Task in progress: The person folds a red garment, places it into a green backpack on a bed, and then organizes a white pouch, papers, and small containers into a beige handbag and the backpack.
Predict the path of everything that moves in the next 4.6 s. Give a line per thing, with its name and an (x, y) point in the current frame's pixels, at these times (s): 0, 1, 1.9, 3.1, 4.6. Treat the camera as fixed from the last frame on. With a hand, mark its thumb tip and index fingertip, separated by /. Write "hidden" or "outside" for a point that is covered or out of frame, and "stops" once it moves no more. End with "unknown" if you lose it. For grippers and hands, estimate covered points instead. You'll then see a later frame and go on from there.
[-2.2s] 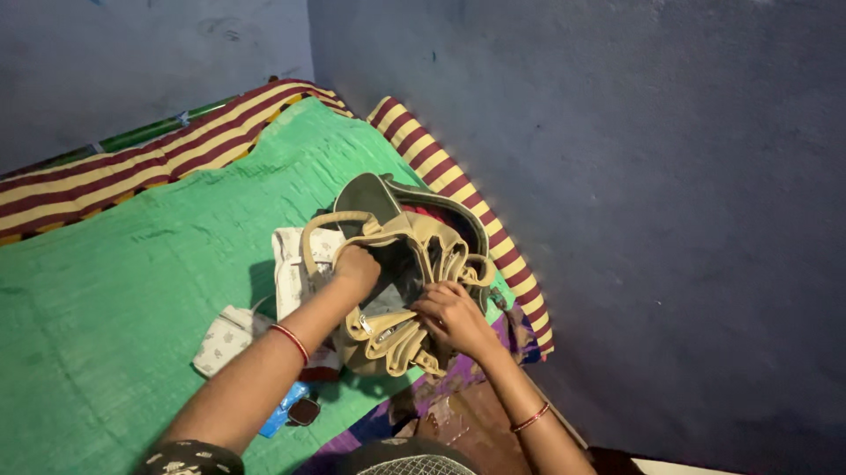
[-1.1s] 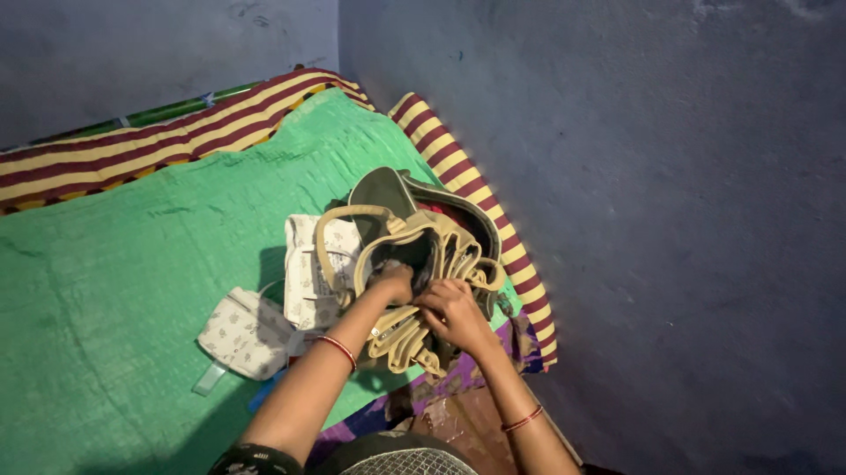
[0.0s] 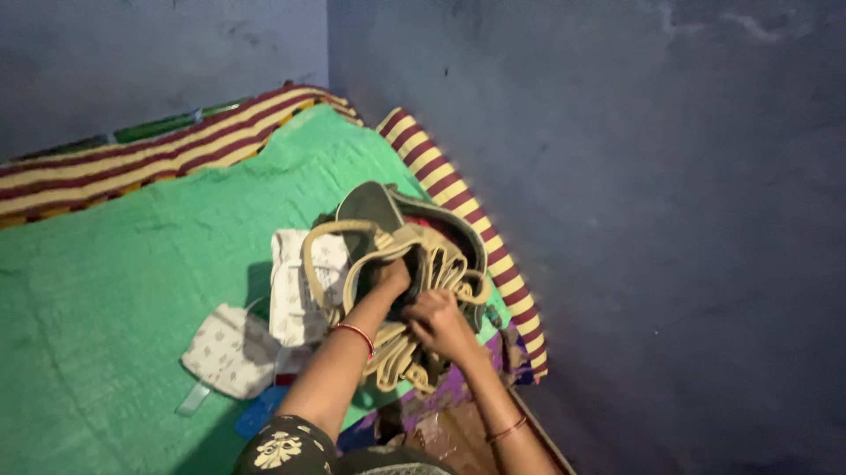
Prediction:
small round orange container: hidden hidden (393, 280) (366, 304) (357, 302)
round orange lid: hidden hidden (396, 276) (371, 296) (425, 308)
left hand: (407, 285)/(401, 273) (408, 245)/(405, 245) (386, 278)/(387, 273) (350, 292)/(362, 286) (334, 296)/(360, 286)
right hand: (413, 323)/(408, 315) (409, 326)/(404, 318) (403, 293)/(417, 267) (377, 315)/(350, 286) (423, 287)/(408, 293)

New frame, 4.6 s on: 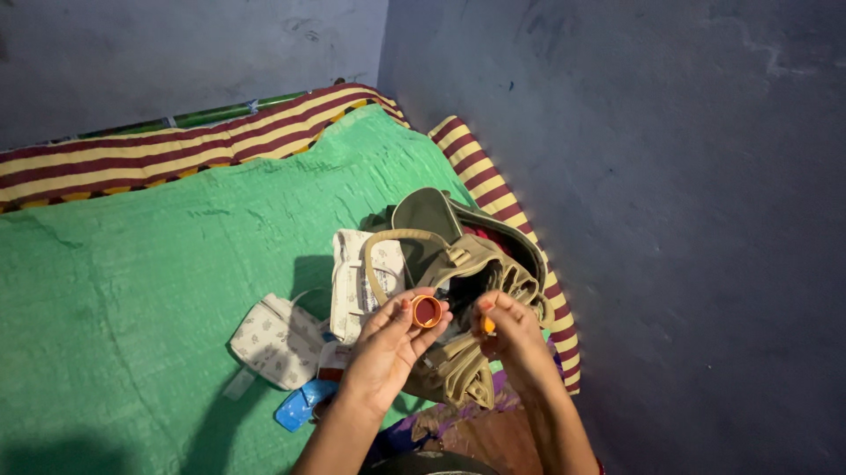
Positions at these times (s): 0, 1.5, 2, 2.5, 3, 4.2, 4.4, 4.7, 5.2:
small round orange container: (426, 311) (427, 310) (430, 309) (441, 318) (450, 332) (440, 320) (434, 320) (427, 315) (425, 313)
round orange lid: (488, 325) hidden (484, 322) (498, 332) (518, 357) hidden hidden (495, 320) (477, 318)
left hand: (406, 303)/(428, 296) (424, 305)/(438, 290) (416, 301)/(433, 293) (426, 310)/(445, 300) (429, 320)/(456, 311) (425, 315)/(444, 300) (419, 317)/(437, 302) (406, 308)/(427, 302) (407, 304)/(425, 300)
right hand: (488, 303)/(472, 307) (437, 318)/(438, 307) (457, 308)/(452, 305) (474, 325)/(477, 321) (492, 355)/(499, 348) (464, 334)/(466, 311) (446, 329)/(446, 310) (488, 293)/(481, 287) (478, 323)/(467, 315)

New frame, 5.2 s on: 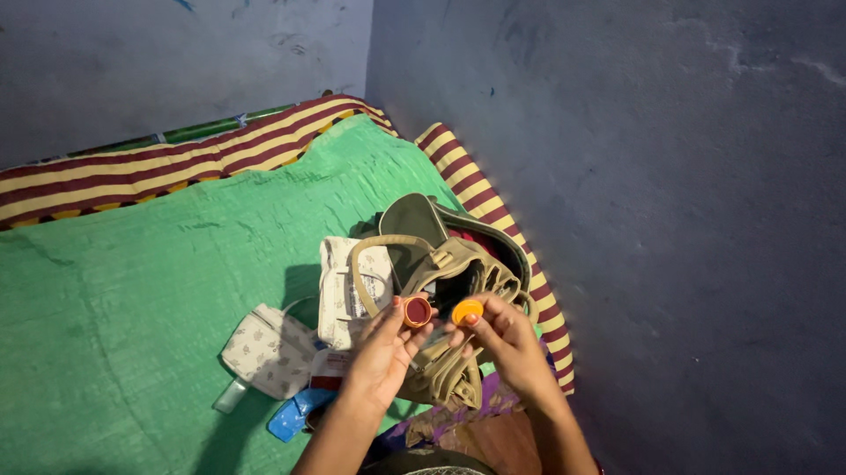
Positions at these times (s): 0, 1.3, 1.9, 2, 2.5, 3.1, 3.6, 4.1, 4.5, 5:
beige handbag: (448, 314) (448, 314) (447, 311) (446, 309) (446, 316) (445, 313) (447, 318) (436, 320) (406, 299) (388, 290)
small round orange container: (416, 311) (419, 315) (390, 318) (386, 315) (382, 318) (388, 320) (386, 324) (327, 322) (267, 389) (266, 458)
round orange lid: (467, 313) (421, 306) hidden hidden hidden hidden hidden hidden hidden hidden
left hand: (398, 303)/(417, 299) (421, 308)/(431, 305) (414, 323)/(392, 315) (400, 315)/(392, 303) (396, 315)/(389, 309) (399, 317)/(397, 307) (399, 320)/(393, 316) (344, 317)/(336, 314) (285, 376)/(279, 383) (276, 449)/(268, 437)
right hand: (467, 318)/(457, 311) (452, 326)/(442, 291) (433, 353)/(426, 347) (438, 368)/(438, 359) (432, 309)/(429, 305) (392, 331)/(380, 324) (451, 319)/(452, 322) (454, 327)/(439, 291) (448, 337)/(437, 311) (459, 351)/(453, 327)

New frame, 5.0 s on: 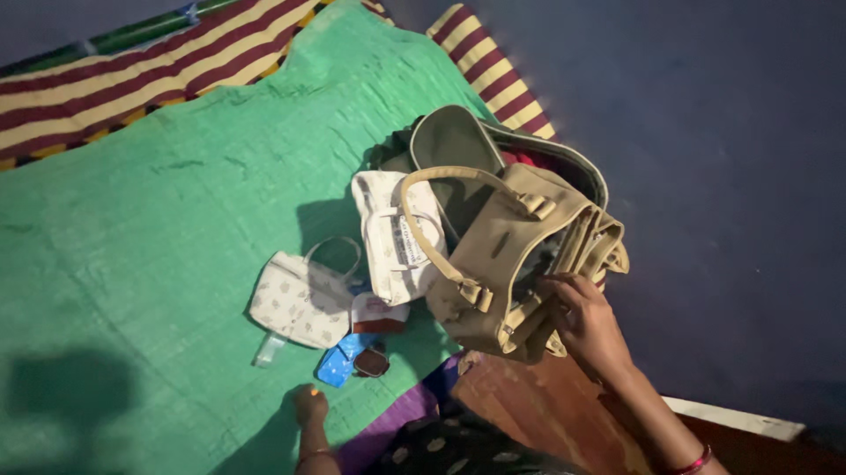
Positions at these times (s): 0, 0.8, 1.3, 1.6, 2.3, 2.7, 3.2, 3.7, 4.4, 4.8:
beige handbag: (525, 267) (522, 270) (533, 267) (524, 265) (519, 283) (527, 270) (528, 267) (514, 266) stops
small round orange container: (313, 392) (305, 357) stops
left hand: (323, 384)/(312, 373) (491, 309)/(493, 308) (479, 331)/(461, 316) (463, 326)/(451, 311) (460, 320)/(451, 301) (491, 244)/(499, 202) (485, 252)/(478, 223) (552, 260)/(541, 254) (513, 231)/(514, 232) (514, 228)/(515, 230)
right hand: (553, 306)/(545, 279) (593, 271)/(593, 250) (486, 339)/(485, 325) (474, 333)/(477, 318) (569, 217)/(567, 210) (542, 263)/(547, 252) (527, 312)/(529, 303) (580, 251)/(586, 237) (552, 261)/(551, 255) (493, 344)/(481, 329)

